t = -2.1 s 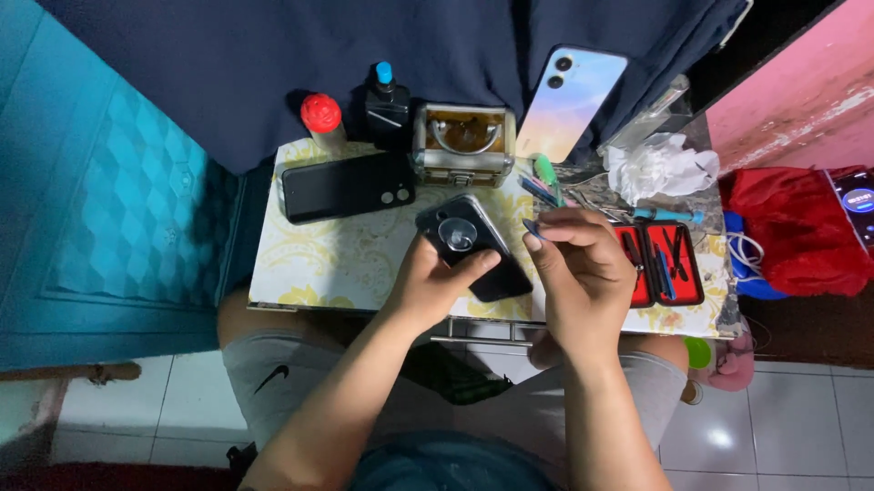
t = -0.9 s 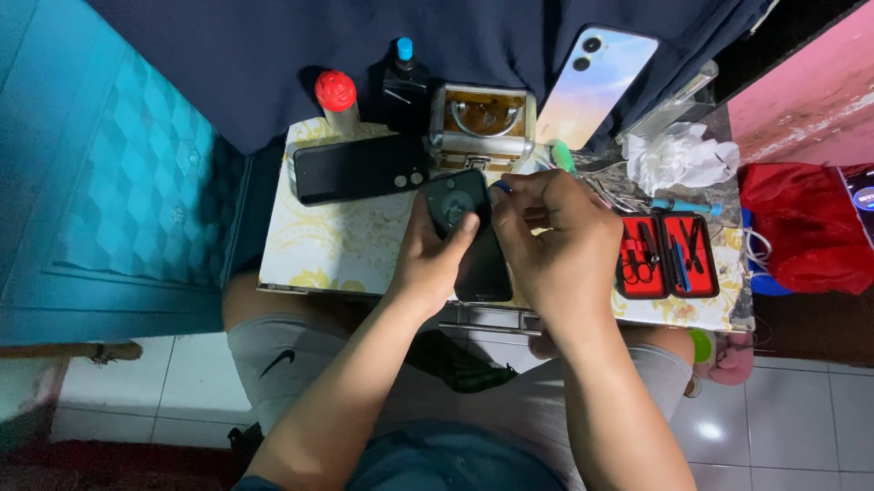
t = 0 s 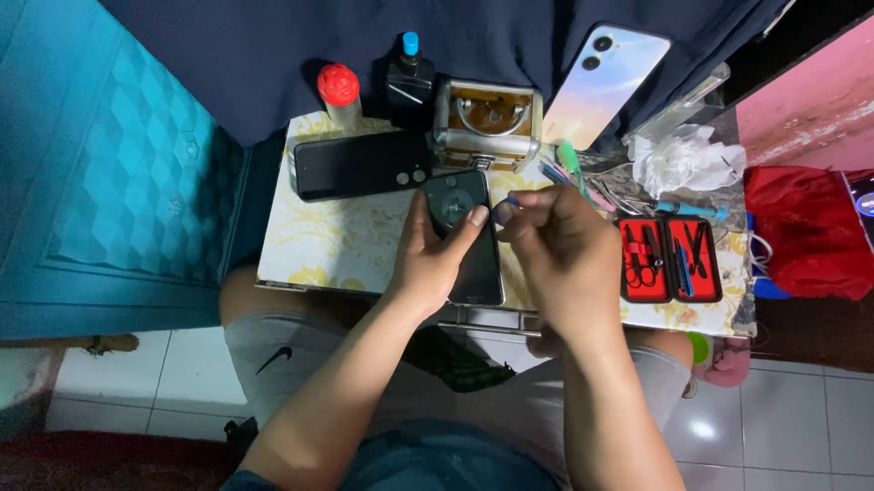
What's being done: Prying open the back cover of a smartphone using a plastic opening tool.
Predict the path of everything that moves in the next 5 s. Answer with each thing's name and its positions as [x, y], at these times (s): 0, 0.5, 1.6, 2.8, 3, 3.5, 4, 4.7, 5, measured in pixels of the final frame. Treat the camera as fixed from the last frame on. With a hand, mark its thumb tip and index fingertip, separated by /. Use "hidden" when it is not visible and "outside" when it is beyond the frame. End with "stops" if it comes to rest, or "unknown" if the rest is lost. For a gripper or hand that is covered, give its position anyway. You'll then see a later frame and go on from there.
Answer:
blue plastic opening pick: [505, 209] [513, 210] [513, 223] [515, 241] [516, 242] [519, 245] [516, 251] stops
right hand: [508, 215]/[512, 206] [511, 214]/[519, 207] [516, 233]/[518, 221] [527, 242]/[527, 242] [520, 243]/[521, 235] [531, 247]/[534, 241] [527, 254]/[528, 249] stops

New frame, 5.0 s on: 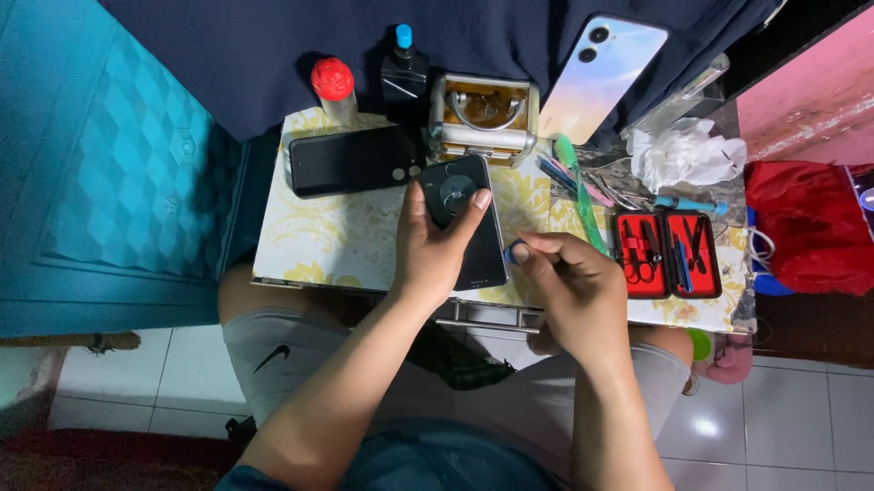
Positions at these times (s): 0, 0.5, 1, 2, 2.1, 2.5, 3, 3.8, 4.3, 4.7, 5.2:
black smartphone: [463, 222] [464, 225] [461, 225] [460, 208] [468, 206] [493, 210] [485, 204] [461, 204] [437, 215] stops
blue plastic opening pick: [513, 251] [515, 256] [513, 254] hidden hidden hidden hidden [552, 206] stops
clear suction cup: [457, 194] [460, 195] [456, 194] [451, 189] [459, 185] [496, 194] [507, 194] [464, 193] [442, 193] [438, 196] [434, 187]
left hand: [494, 195]/[461, 181] [494, 196]/[461, 183] [490, 196]/[458, 183] [419, 196]/[422, 149] [445, 212]/[435, 156] [487, 234]/[480, 172] [471, 234]/[466, 173] [415, 198]/[445, 144] [387, 188]/[413, 138] [384, 190]/[417, 142] [385, 181]/[425, 140]
right hand: [528, 248]/[526, 242] [531, 252]/[530, 246] [531, 251]/[528, 244] [470, 243]/[487, 194] [461, 238]/[490, 169] [471, 256]/[502, 167] [477, 255]/[520, 166] [440, 240]/[482, 175] [440, 213]/[463, 189] [450, 223]/[456, 204] [444, 209]/[454, 207]

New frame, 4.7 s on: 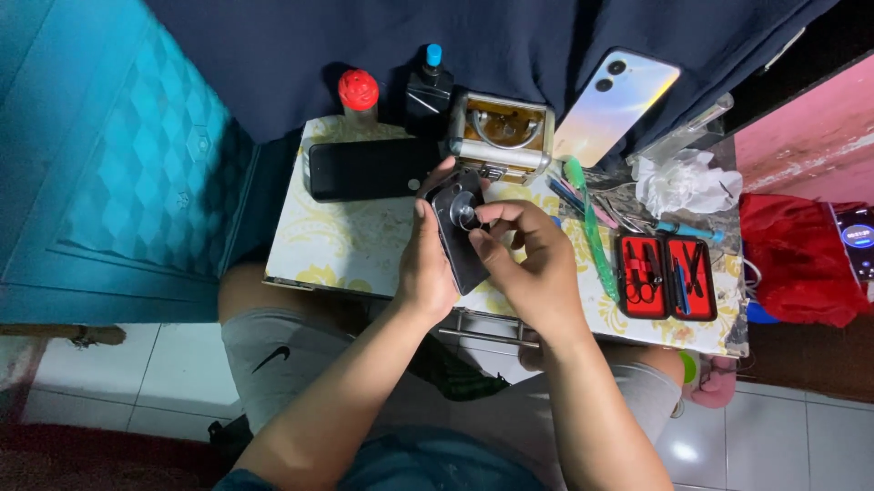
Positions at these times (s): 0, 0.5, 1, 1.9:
clear suction cup: [464, 211] [463, 203] [467, 197] [634, 197]
right hand: [474, 238]/[481, 221] [471, 225]/[482, 224] [475, 242]/[478, 218] [648, 198]/[647, 188]

